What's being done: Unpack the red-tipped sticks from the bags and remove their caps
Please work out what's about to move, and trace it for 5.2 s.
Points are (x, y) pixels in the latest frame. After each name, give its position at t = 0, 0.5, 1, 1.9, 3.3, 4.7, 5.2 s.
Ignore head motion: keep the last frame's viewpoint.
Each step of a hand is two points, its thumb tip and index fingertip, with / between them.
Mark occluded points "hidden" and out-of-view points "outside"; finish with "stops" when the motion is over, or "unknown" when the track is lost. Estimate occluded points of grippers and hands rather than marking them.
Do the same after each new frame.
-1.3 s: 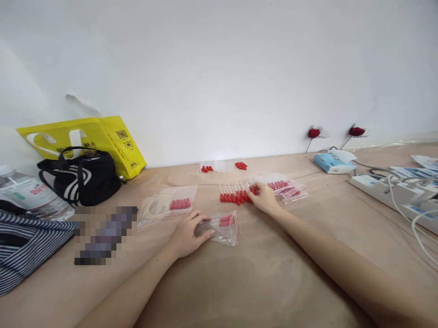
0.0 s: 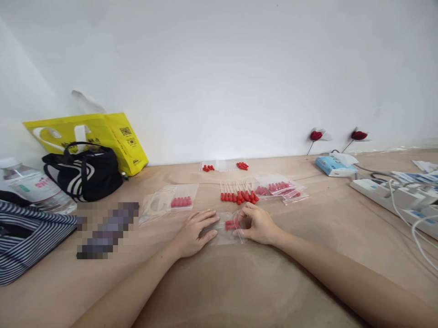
clear zip bag: (224, 229) (224, 230) (224, 230) (220, 228) (168, 199) (165, 203) (162, 208)
clear zip bag: (182, 198) (182, 198) (182, 198) (182, 198) (182, 198) (182, 198) (218, 224)
bunch of red-tipped sticks: (227, 224) (230, 230) (242, 225) (255, 197) (237, 193) hidden hidden
left hand: (215, 232)/(222, 219) (216, 233)/(223, 221) (215, 232)/(220, 219) (217, 236)/(225, 222) (161, 198)/(157, 195) (180, 203)/(180, 202) (223, 247)/(227, 225)
right hand: (235, 234)/(237, 221) (233, 240)/(237, 227) (244, 232)/(247, 224) (263, 193)/(262, 191) (235, 188)/(237, 192) (238, 229)/(241, 225) (242, 188)/(245, 194)

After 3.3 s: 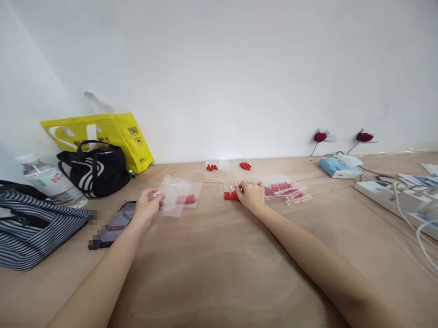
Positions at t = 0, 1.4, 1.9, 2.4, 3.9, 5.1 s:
clear zip bag: (172, 196) (170, 200) (168, 204) stops
clear zip bag: (188, 196) (188, 196) (221, 221) (224, 225) (226, 219) (232, 225)
left hand: (166, 195)/(162, 192) (185, 200)/(184, 199) (225, 243)/(230, 222) (227, 253)/(229, 227) (229, 228)/(229, 235) (222, 226)/(227, 222)
right hand: (238, 186)/(240, 191) (240, 226)/(243, 223) (244, 187)/(247, 193) (244, 219)/(246, 215) (235, 232)/(230, 235) (251, 238)/(250, 240)

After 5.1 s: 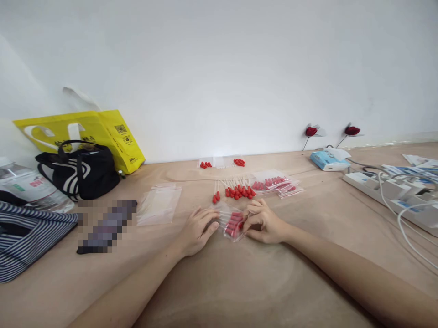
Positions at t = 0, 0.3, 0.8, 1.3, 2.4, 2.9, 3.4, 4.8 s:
bunch of red-tipped sticks: hidden hidden hidden hidden (230, 221) (234, 222) (244, 213) (231, 191)
left hand: (216, 224)/(222, 219) (211, 213)/(215, 211) (218, 193)/(218, 191) (218, 188)/(217, 188) (219, 229)/(225, 218) (219, 228)/(226, 218) (213, 227)/(219, 215) (211, 228)/(217, 216)
right hand: (246, 233)/(245, 236) (250, 225)/(249, 226) (247, 229)/(247, 227) (245, 226)/(244, 225) (240, 239)/(237, 224) (237, 236)/(237, 224) (247, 216)/(249, 211) (237, 191)/(229, 190)

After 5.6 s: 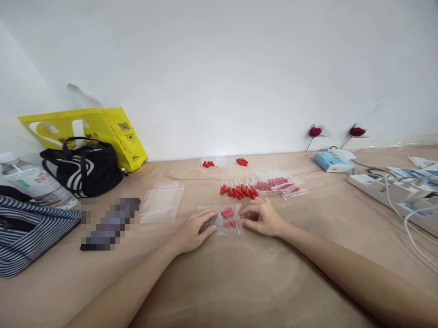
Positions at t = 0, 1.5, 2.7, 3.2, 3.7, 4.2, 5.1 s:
bunch of red-tipped sticks: (225, 224) (249, 220) (213, 191) (216, 188) stops
single red-tipped stick: (223, 213) (223, 213) (223, 213) (223, 213) (223, 213) (228, 219) (228, 185)
left hand: (215, 227)/(219, 214) (216, 228)/(221, 216) (217, 186)/(216, 187) (220, 181)/(217, 182) (215, 188)/(214, 188) (219, 226)/(225, 212) (211, 230)/(220, 218)
right hand: (242, 221)/(242, 217) (254, 227)/(253, 222) (243, 210)/(242, 210) (239, 219)/(239, 218) (240, 219)/(238, 217) (235, 222)/(238, 220) (226, 187)/(225, 187)

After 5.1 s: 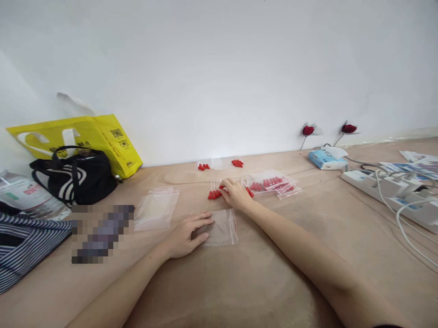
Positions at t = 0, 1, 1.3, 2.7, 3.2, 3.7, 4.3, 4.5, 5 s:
clear zip bag: (216, 228) (217, 239) (180, 211) (152, 215) stops
clear zip bag: (272, 180) (272, 180) (272, 180) (290, 177) (231, 224) (220, 228) stops
left hand: (207, 235)/(216, 221) (214, 228)/(211, 221) (172, 206)/(170, 208) (208, 223)/(210, 217) (203, 217)/(210, 214) (213, 229)/(215, 217) (231, 217)/(243, 216) (235, 215)/(239, 218) (231, 217)/(232, 224)
right hand: (221, 190)/(220, 190) (260, 210)/(259, 212) (258, 210)/(257, 211) (305, 169)/(304, 167) (249, 208)/(247, 208) (243, 219)/(237, 219) (243, 226)/(244, 230) (243, 226)/(243, 231) (235, 222)/(240, 230)

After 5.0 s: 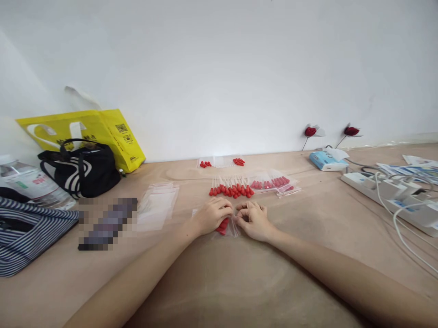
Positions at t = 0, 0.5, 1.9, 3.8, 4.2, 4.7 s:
bunch of red-tipped sticks: hidden hidden (221, 217) hidden (241, 216) (243, 216)
left hand: (230, 213)/(232, 219) (227, 213)/(231, 219) (212, 234)/(219, 215) (212, 227)/(220, 216) (211, 228)/(218, 217) (209, 229)/(217, 217)
right hand: (235, 217)/(239, 226) (240, 223)/(233, 224) (240, 226)/(235, 228) unknown

